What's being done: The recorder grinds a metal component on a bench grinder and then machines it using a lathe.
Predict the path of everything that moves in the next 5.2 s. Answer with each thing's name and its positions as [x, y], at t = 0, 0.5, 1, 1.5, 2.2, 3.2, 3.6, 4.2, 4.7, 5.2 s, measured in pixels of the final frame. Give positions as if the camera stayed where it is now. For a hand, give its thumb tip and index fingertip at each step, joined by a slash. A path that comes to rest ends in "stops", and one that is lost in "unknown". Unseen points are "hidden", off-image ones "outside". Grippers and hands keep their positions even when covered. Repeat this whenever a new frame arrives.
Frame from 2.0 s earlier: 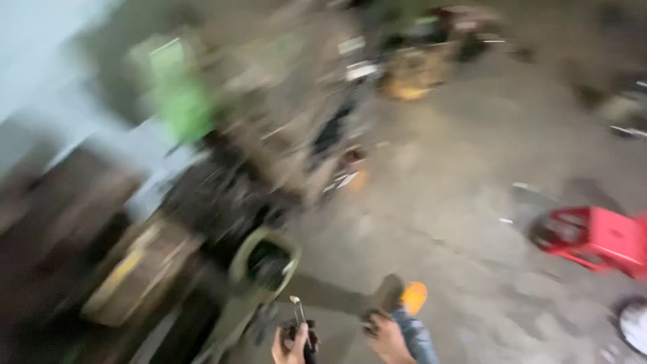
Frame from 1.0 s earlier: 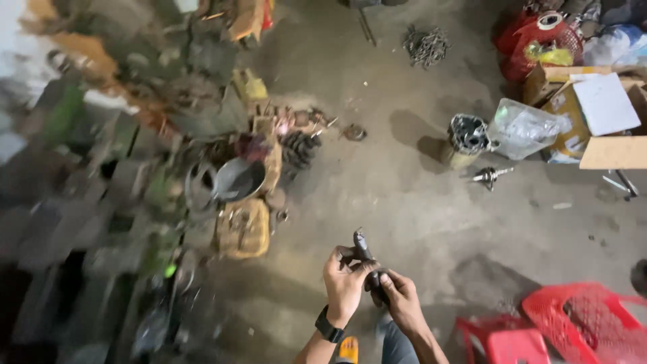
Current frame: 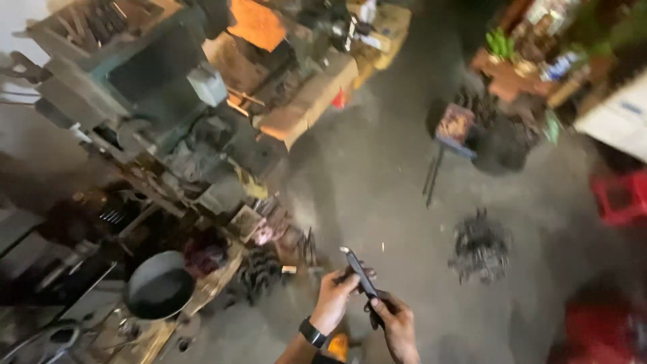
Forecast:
steel boring bar with gold tip: [362, 276] [385, 117] [353, 48] [323, 23] outside outside stops
small dark metal part: [380, 309] [399, 128] [370, 62] [363, 13] outside hidden hidden hidden hidden hidden
left hand: [356, 275]/[366, 270] [386, 109]/[387, 110] [358, 35]/[357, 35] [324, 18]/[322, 20] outside outside outside stops
right hand: [373, 299]/[368, 295] [394, 126]/[388, 128] [366, 57]/[362, 62] [363, 10]/[358, 15] outside outside stops

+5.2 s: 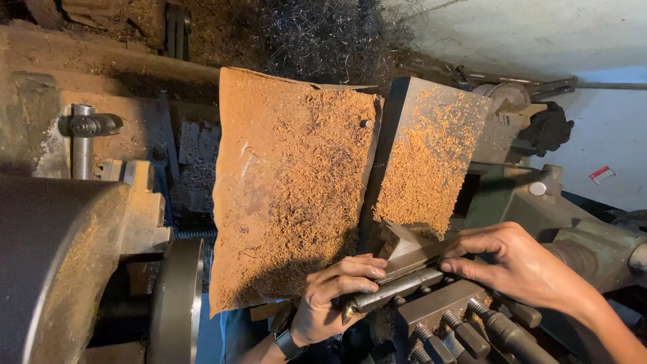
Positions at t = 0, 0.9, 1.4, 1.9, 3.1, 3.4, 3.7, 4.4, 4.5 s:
steel boring bar with gold tip: [396, 289] [408, 357] [408, 357] [385, 334] [388, 295] stops
T-handle tool post wrench: [516, 339] outside outside outside outside outside outside outside outside
left hand: [378, 304]/[376, 287] outside/[286, 355] [331, 326]/[308, 282] [354, 291]/[353, 270] [303, 306]/[295, 271] [274, 340]/[270, 311] [291, 362]/[289, 332] outside/[306, 353] outside/[307, 353]
right hand: [443, 269]/[444, 260] outside outside outside unknown

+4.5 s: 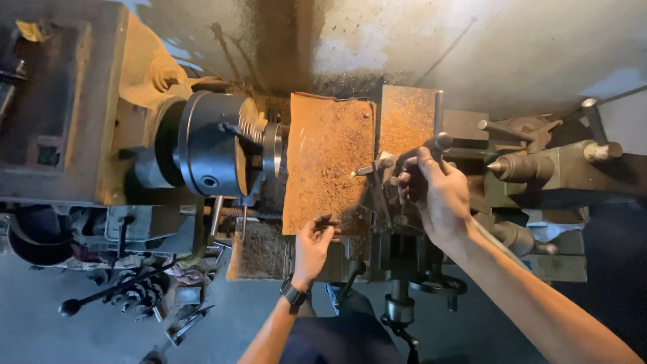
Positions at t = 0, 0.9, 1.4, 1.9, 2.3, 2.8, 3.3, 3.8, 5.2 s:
T-handle tool post wrench: [435, 146] [492, 197] [515, 218] [468, 177] [433, 150] [443, 145] [425, 140] [410, 150] hidden
left hand: [331, 229]/[331, 216] [327, 196]/[329, 187] [335, 190]/[338, 183] [329, 187]/[331, 178] [333, 197]/[329, 184] [421, 99]/[422, 83] [404, 91]/[397, 68] [344, 159]/[338, 141] [330, 183]/[322, 171]

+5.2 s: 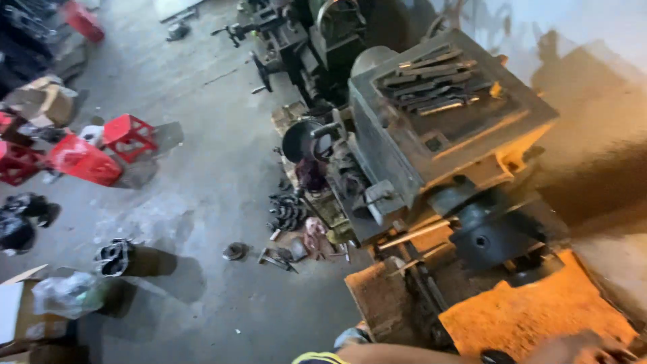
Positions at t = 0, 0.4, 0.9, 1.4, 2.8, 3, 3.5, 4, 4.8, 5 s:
left hand: [582, 363]/[583, 346] [568, 351]/[577, 336] [609, 359]/[618, 343] [592, 347]/[603, 335] outside outside outside [626, 358]/[632, 345] outside [587, 345]/[598, 338]
right hand: [525, 244]/[533, 216] outside outside outside outside outside outside outside outside outside

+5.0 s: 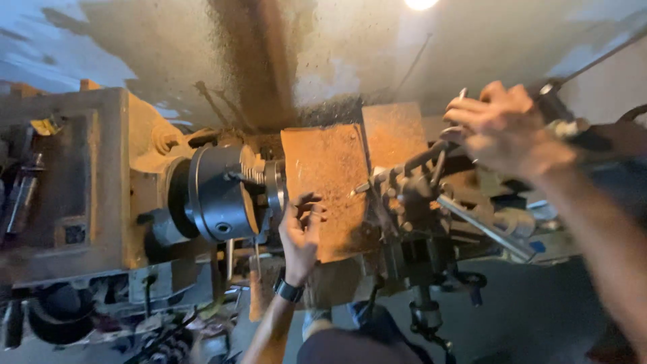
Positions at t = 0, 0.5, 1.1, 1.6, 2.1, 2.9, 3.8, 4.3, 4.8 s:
T-handle tool post wrench: [439, 150] [434, 146] [440, 139] [420, 152] [424, 147] [430, 142] [435, 136] [405, 155] [403, 154]
left hand: [318, 208]/[316, 195] [364, 179]/[361, 164] [424, 160]/[435, 137] [381, 150]/[388, 134] [378, 94]/[383, 86] [393, 118]/[390, 104] [418, 104]/[412, 81] [360, 146]/[352, 128] [383, 143]/[382, 121]
right hand: [452, 130]/[448, 115] [437, 166]/[439, 130] [435, 149]/[449, 115] [431, 162]/[444, 147] [420, 153]/[448, 156] [432, 148]/[421, 132] [426, 152]/[442, 127] [405, 161]/[402, 150] [406, 157]/[417, 142]

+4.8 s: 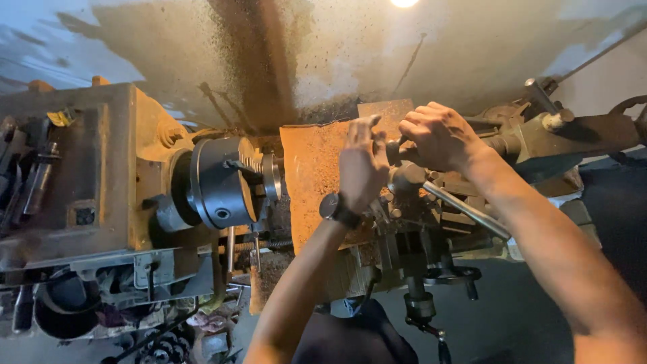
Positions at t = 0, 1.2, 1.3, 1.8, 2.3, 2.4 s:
left hand: [375, 137]/[374, 116] [266, 280]/[256, 278] [262, 261]/[255, 262] [264, 236]/[263, 237] [130, 296]/[120, 304] [92, 311]/[83, 322]
right hand: [399, 151]/[409, 136] [323, 298]/[323, 297] [318, 308]/[319, 305] [315, 308]/[316, 303] [308, 307]/[310, 300] [341, 308]/[343, 301]

